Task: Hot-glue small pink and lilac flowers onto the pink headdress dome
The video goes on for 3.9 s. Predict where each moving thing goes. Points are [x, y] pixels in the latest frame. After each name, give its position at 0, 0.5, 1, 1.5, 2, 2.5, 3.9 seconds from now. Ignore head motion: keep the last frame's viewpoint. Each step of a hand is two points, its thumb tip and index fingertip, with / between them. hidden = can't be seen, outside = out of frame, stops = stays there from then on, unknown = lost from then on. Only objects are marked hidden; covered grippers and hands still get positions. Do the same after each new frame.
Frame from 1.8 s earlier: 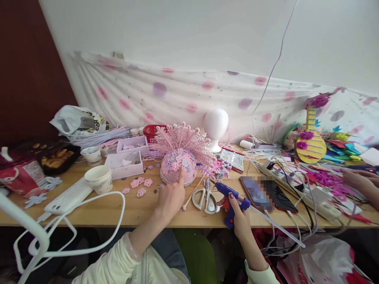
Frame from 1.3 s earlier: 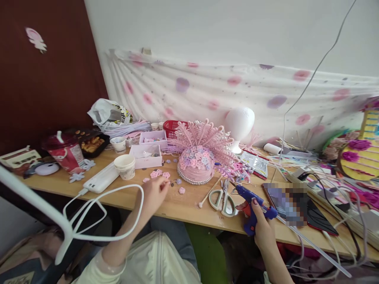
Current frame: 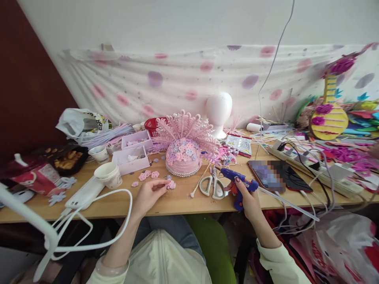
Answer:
blue hot glue gun: [239, 183] [231, 196] [230, 197] [234, 200] [228, 204] [228, 206] [241, 186]
small pink flower: [170, 183] [187, 186] [189, 187] [203, 200] [191, 197] [191, 196] [189, 151]
left hand: [171, 187]/[170, 183] [182, 188]/[182, 189] [188, 188]/[185, 181] [202, 201]/[198, 202] [180, 194]/[188, 198] [178, 192]/[186, 196] [192, 152]/[193, 148]
right hand: [235, 178]/[229, 188] [229, 196]/[219, 206] [228, 196]/[220, 207] [238, 193]/[226, 212] [226, 206]/[226, 222] [226, 208]/[226, 222] [240, 181]/[228, 192]

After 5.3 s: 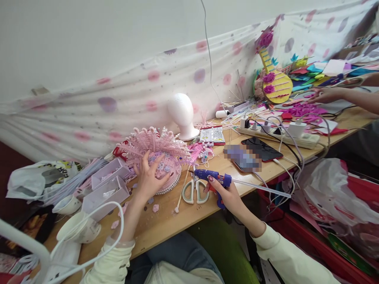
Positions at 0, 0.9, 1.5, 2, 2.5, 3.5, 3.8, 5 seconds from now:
left hand: [167, 172]/[163, 156] [162, 178]/[162, 167] [116, 202]/[121, 198] [137, 210]/[142, 204] unknown
right hand: [209, 176]/[207, 191] [208, 177]/[207, 191] [209, 176]/[209, 187] [210, 175]/[213, 178] stops

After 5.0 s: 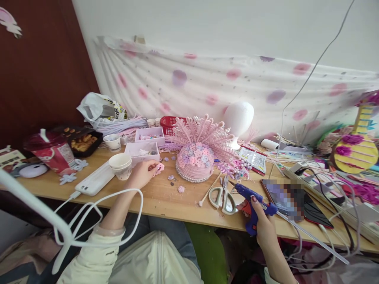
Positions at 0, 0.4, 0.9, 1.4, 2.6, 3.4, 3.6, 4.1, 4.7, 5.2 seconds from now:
blue hot glue gun: [254, 202] [254, 202] [253, 201] [254, 201] [248, 218] [243, 221] [241, 214] [257, 202] [253, 202] [253, 203]
small lilac flower: [171, 177] [171, 177] [172, 176] [172, 178] [197, 196] [205, 205] [207, 206] [186, 170] [202, 169] [185, 167]
left hand: [160, 168]/[162, 169] [167, 173]/[169, 171] [169, 176]/[172, 177] [169, 180]/[167, 183] [189, 195]/[195, 199] [198, 202]/[202, 210] [198, 202]/[205, 211] [184, 170]/[182, 170] [197, 170]/[197, 169] [187, 167]/[182, 167]
right hand: [250, 196]/[248, 201] [250, 197]/[247, 200] [249, 197]/[249, 204] [248, 197]/[245, 206] [245, 215]/[232, 222] [243, 220]/[237, 240] [241, 214]/[230, 227] [257, 197]/[246, 207] [252, 197]/[241, 207] [250, 197]/[245, 202]

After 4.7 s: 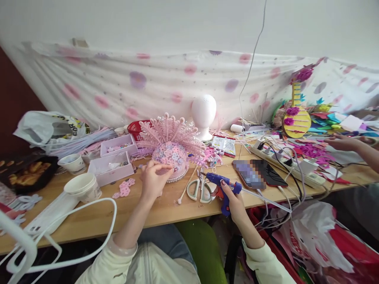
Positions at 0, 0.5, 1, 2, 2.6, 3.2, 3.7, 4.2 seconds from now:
blue hot glue gun: [223, 185] [224, 185] [223, 184] hidden [225, 184] [224, 185] [227, 189] [214, 204]
small lilac flower: [175, 166] [158, 169] [158, 168] hidden hidden hidden hidden hidden
small pink flower: [116, 195] [116, 195] [116, 195] hidden [111, 193] [127, 183] [143, 174] [174, 197]
left hand: [170, 169]/[170, 168] [160, 169]/[157, 170] [161, 167]/[154, 168] [123, 192]/[127, 189] [122, 192]/[125, 192] [132, 180]/[133, 187] [139, 175]/[144, 175] [171, 197]/[165, 204]
right hand: [221, 180]/[216, 192] [220, 181]/[218, 186] [219, 181]/[220, 183] unknown

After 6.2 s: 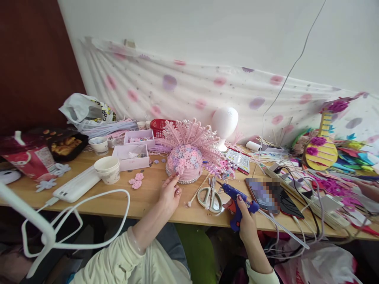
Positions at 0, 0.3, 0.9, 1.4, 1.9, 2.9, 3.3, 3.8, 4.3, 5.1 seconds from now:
small lilac flower: [156, 162] [156, 162] [156, 162] [156, 162] [156, 162] [156, 162] [156, 162] [156, 154] [157, 145] [173, 190]
left hand: [183, 173]/[177, 174] [185, 173]/[179, 176] [179, 171]/[181, 173] [175, 180]/[174, 174] [183, 189]/[183, 171] [179, 186]/[182, 171] [150, 179]/[157, 178] [165, 159]/[164, 155] [153, 146]/[157, 145] [167, 189]/[167, 190]

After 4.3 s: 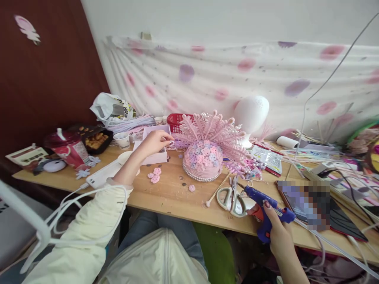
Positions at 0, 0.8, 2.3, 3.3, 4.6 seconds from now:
blue hot glue gun: [268, 208] [269, 211] [243, 225] [272, 212] [271, 213]
small lilac flower: [174, 141] [190, 188] [205, 204] [204, 177] [193, 171]
left hand: [170, 142]/[174, 141] [184, 187]/[184, 188] [197, 200]/[201, 208] [206, 177]/[201, 177] [198, 174]/[191, 168]
right hand: [262, 202]/[261, 206] [263, 206]/[261, 209] [241, 227]/[240, 240] [269, 208]/[255, 217] [268, 206]/[257, 214]

